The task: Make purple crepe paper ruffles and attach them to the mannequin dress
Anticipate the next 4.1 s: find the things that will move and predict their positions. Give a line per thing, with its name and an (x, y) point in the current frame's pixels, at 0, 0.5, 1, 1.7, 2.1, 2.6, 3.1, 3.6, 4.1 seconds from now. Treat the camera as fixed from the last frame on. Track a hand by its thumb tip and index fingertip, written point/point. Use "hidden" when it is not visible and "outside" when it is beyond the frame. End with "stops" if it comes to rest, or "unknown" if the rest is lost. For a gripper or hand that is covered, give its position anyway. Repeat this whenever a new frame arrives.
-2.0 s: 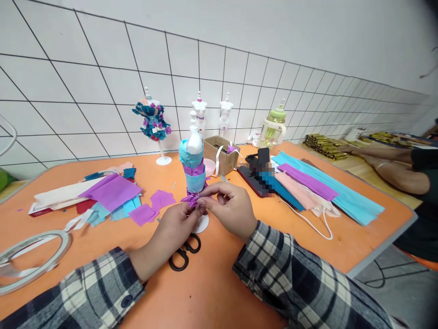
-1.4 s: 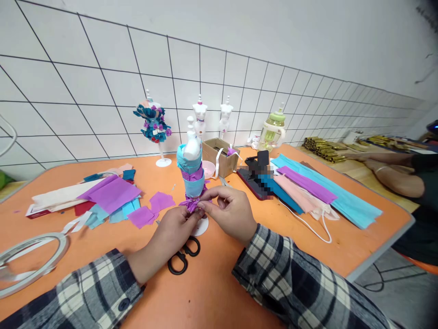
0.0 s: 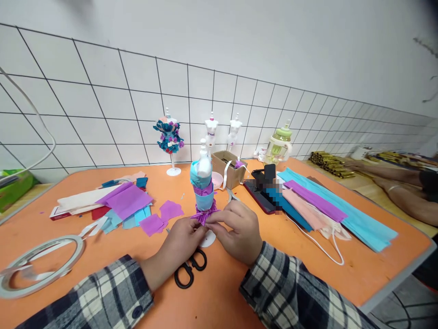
mini mannequin in light blue and purple dress: (203, 190) (192, 185) (202, 188) (208, 178) (210, 175) (215, 177) (188, 170) (198, 175) (203, 176)
left hand: (205, 226)/(200, 239) (206, 224)/(210, 229) (206, 224)/(204, 233) unknown
right hand: (210, 220)/(207, 221) (205, 225)/(209, 206) (205, 222)/(212, 213) (220, 205)/(220, 217) (219, 205)/(223, 209) (212, 212)/(217, 216) (213, 209)/(213, 222) (206, 225)/(203, 228) (201, 233)/(197, 226)

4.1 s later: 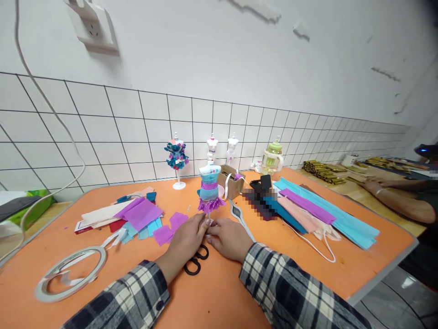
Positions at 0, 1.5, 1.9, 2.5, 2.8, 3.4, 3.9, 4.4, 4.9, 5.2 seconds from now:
black-handled scissors: (195, 259) (174, 273) (180, 252) (190, 252) stops
white tape roll: (72, 272) (86, 268) (66, 258) (28, 242) (115, 254) (135, 265) (148, 281) (148, 279) (148, 275) (146, 270)
small purple crepe paper piece: (162, 236) (162, 236) (162, 236) (169, 258) (168, 256) (159, 273) stops
small purple crepe paper piece: (167, 232) (167, 232) (167, 232) (171, 251) (175, 250) (159, 255) stops
left hand: (207, 221)/(208, 222) (81, 288)/(80, 289) unknown
right hand: (209, 240)/(205, 234) (188, 285)/(182, 268) (191, 256)/(189, 249) (171, 267)/(170, 268) (182, 243)/(179, 244) (177, 254)/(173, 249) (157, 285)/(157, 276) (152, 287)/(158, 286) (150, 296)/(151, 298) (156, 290)/(155, 291)

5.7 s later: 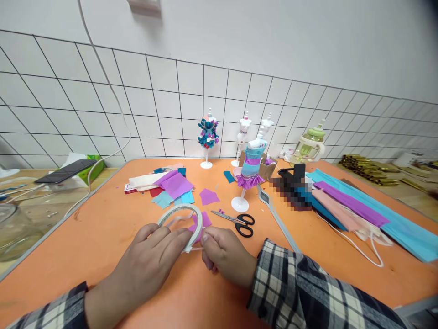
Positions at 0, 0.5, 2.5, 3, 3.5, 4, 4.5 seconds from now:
white tape roll: (181, 228) (183, 230) hidden hidden (131, 233) stops
right hand: (204, 237)/(207, 260) (202, 242)/(194, 230) (248, 215)/(241, 209) (247, 218)/(244, 217) (250, 213)/(244, 218) (248, 219)/(245, 216) (246, 214)/(242, 215)

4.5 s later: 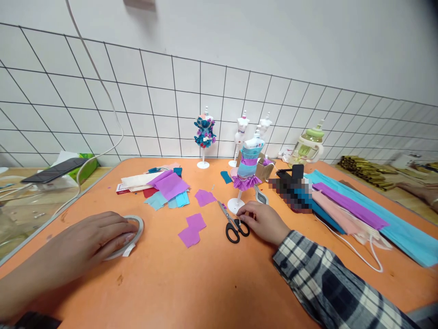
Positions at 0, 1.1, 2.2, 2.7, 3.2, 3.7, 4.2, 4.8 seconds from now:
small purple crepe paper piece: (189, 237) (189, 237) (192, 235) (188, 243) (190, 242) (189, 244) (190, 246) (192, 249)
left hand: (129, 238)/(138, 234) (136, 241)/(142, 238) (188, 250)/(186, 249) (183, 256)/(185, 256) (185, 253)/(189, 254) (186, 255)/(188, 255) stops
right hand: (242, 216)/(239, 217) (244, 222)/(239, 223) (195, 238)/(189, 237) (189, 256)/(191, 260) (194, 251)/(194, 256) stops

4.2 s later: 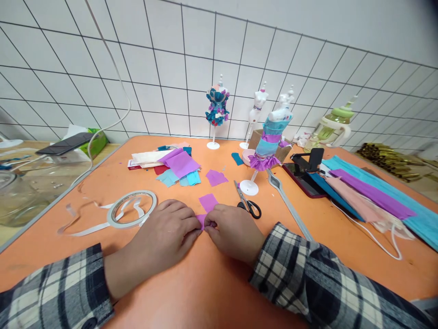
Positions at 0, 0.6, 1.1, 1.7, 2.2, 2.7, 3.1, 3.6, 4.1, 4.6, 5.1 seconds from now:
small purple crepe paper piece: (202, 221) (204, 225) (206, 225) (204, 226) (204, 227) (206, 231) (206, 229) hidden hidden hidden hidden
small purple crepe paper piece: (209, 202) (209, 202) (209, 202) (209, 202) (209, 202) (208, 203) (200, 216) stops
right hand: (209, 225)/(208, 228) (208, 225)/(209, 230) (206, 226)/(206, 225) (207, 226)/(206, 229) (207, 225)/(208, 228) (219, 208)/(216, 209) (209, 222)/(205, 222) (206, 226)/(206, 223) (205, 225)/(208, 227) (205, 225)/(208, 227) (205, 224)/(206, 225)

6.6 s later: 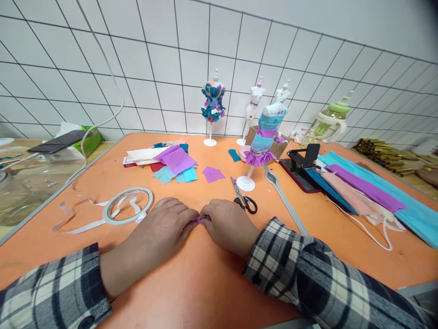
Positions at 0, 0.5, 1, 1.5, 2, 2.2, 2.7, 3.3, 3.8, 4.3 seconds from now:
black-handled scissors: (242, 197) (242, 197) (242, 197) (238, 196) (235, 203) (233, 196) (207, 216) (206, 220) (223, 201) (233, 200)
small purple crepe paper piece: (198, 220) (195, 222) (195, 221) (195, 221) (195, 222) (189, 208) (184, 197) (188, 203) (192, 201) (196, 217)
left hand: (194, 223)/(198, 224) (198, 225)/(202, 216) (192, 224)/(200, 227) (193, 222)/(197, 225) (195, 221)/(198, 226) (191, 208)/(191, 212) (187, 201)/(188, 201) (192, 207)/(191, 212) (193, 205)/(193, 207) (195, 218)/(200, 221)
right hand: (203, 219)/(203, 222) (204, 218)/(205, 221) (202, 224)/(202, 223) (253, 203)/(247, 202) (250, 208)/(243, 188) (245, 206)/(241, 202) (206, 249)/(213, 218) (205, 249)/(213, 223) (222, 218)/(226, 203) (235, 212)/(237, 192)

